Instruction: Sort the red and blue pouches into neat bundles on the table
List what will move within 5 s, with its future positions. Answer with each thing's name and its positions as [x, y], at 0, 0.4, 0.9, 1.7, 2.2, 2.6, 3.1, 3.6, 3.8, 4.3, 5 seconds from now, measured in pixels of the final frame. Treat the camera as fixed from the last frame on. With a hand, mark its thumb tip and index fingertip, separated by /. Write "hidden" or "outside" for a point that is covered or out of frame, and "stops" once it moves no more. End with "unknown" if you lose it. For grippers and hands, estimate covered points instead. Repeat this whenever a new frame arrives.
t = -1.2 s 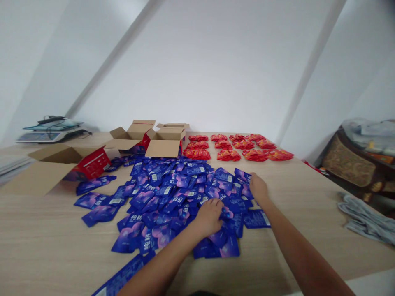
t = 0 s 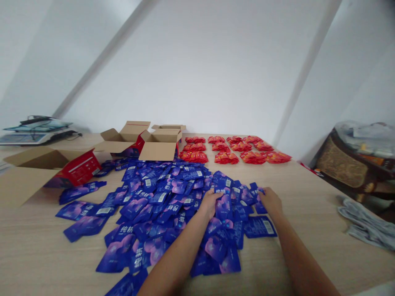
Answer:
bundle of blue pouches: [223, 203] [222, 204] [226, 207] [224, 202] [223, 201] [219, 195] [220, 192] [221, 194] [222, 194] [222, 196] [211, 198]
left hand: [226, 193]/[225, 190] [222, 187]/[221, 188] [226, 189]/[226, 188] [222, 188]/[226, 189] [218, 188]/[222, 189] [211, 181]/[216, 182] [218, 181]/[219, 180] [219, 181]/[222, 179] [227, 190]/[231, 189] [226, 188]/[230, 192] [209, 185]/[215, 184]
right hand: [260, 191]/[261, 190] [245, 180]/[242, 184] [229, 193]/[232, 192] [245, 188]/[245, 191] [243, 185]/[249, 179] [217, 197]/[222, 186] [215, 202]/[214, 191] [219, 199]/[219, 192] [225, 195]/[222, 194] [224, 195]/[217, 197] [227, 195]/[223, 187]

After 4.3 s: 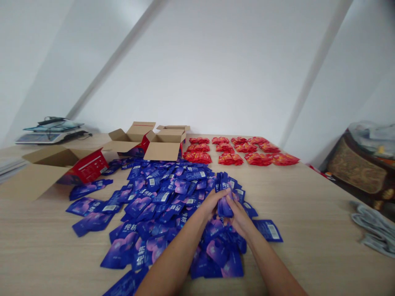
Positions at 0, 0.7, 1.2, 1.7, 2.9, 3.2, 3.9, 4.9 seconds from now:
bundle of blue pouches: [225, 197] [214, 199] [214, 198] [221, 197] [223, 207] [223, 209] [255, 190] [255, 191]
left hand: [229, 189]/[233, 193] [212, 186]/[217, 185] [212, 183]/[218, 186] [220, 191]/[225, 189] [223, 183]/[218, 183] [216, 180]/[218, 187] [240, 204]/[233, 196] [230, 193]/[227, 188]
right hand: [227, 196]/[219, 198] [230, 196]/[226, 188] [224, 196]/[219, 189] [224, 195]/[223, 186] [220, 202]/[217, 205] [221, 201]/[217, 207] [257, 183]/[253, 185] [255, 184]/[251, 185]

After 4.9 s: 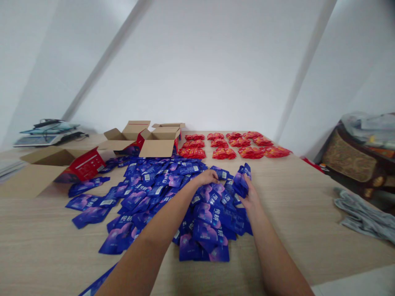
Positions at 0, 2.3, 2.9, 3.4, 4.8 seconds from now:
bundle of blue pouches: [242, 181] [217, 181] [218, 182] [218, 180] [222, 181]
left hand: [220, 184]/[217, 180] [219, 183]/[214, 179] [214, 180]/[212, 178] [222, 184]/[219, 180] [219, 192]/[216, 177]
right hand: [242, 174]/[239, 176] [226, 180]/[225, 178] [229, 180]/[226, 180] [226, 181]/[224, 178] [222, 194]/[222, 184]

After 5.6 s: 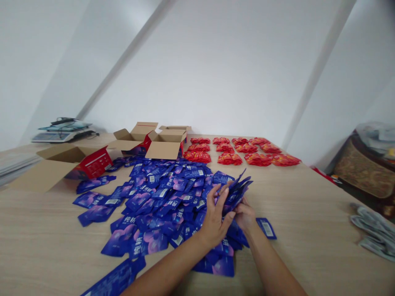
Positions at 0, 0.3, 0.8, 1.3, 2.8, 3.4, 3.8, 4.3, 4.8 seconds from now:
bundle of blue pouches: [235, 193] [235, 191] [233, 189] [254, 182] [249, 188] [247, 190] [246, 194] [257, 184] [258, 188]
left hand: [232, 214]/[227, 191] [233, 212]/[233, 194] [227, 205]/[224, 187] [228, 177]/[226, 172] [238, 166]/[234, 170] [240, 182]/[237, 181] [246, 191]/[245, 190] [251, 196]/[239, 183] [231, 180]/[230, 174]
right hand: [235, 210]/[232, 194] [236, 209]/[232, 192] [232, 207]/[231, 192] [249, 184]/[250, 182] [247, 190]/[247, 189] [248, 190]/[247, 189] [252, 185]/[248, 186] [252, 186]/[255, 180] [255, 185]/[254, 183]

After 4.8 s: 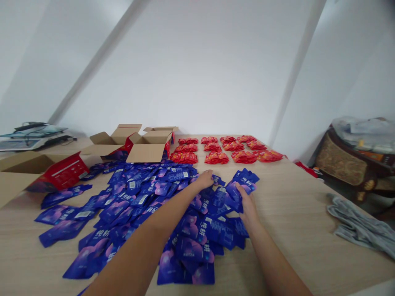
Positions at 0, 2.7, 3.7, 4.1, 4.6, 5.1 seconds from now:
bundle of blue pouches: [241, 187] [244, 191] [238, 175] [233, 180] stops
left hand: [216, 181]/[216, 174] [215, 173]/[214, 168] [233, 187]/[233, 170] [229, 190]/[228, 174] [227, 191]/[225, 173] [228, 194]/[228, 176]

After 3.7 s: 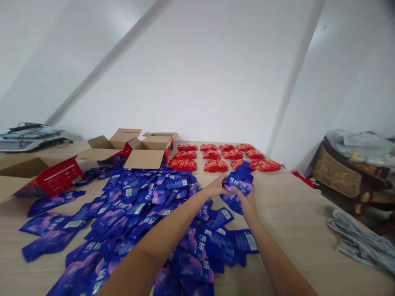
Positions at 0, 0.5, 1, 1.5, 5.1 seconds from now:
bundle of blue pouches: [238, 186] [233, 190] [231, 190] [232, 192] [287, 180]
left hand: [233, 198]/[234, 180] [229, 201]/[228, 184] [227, 202]/[225, 182] [229, 205]/[228, 186] [288, 192]/[281, 181]

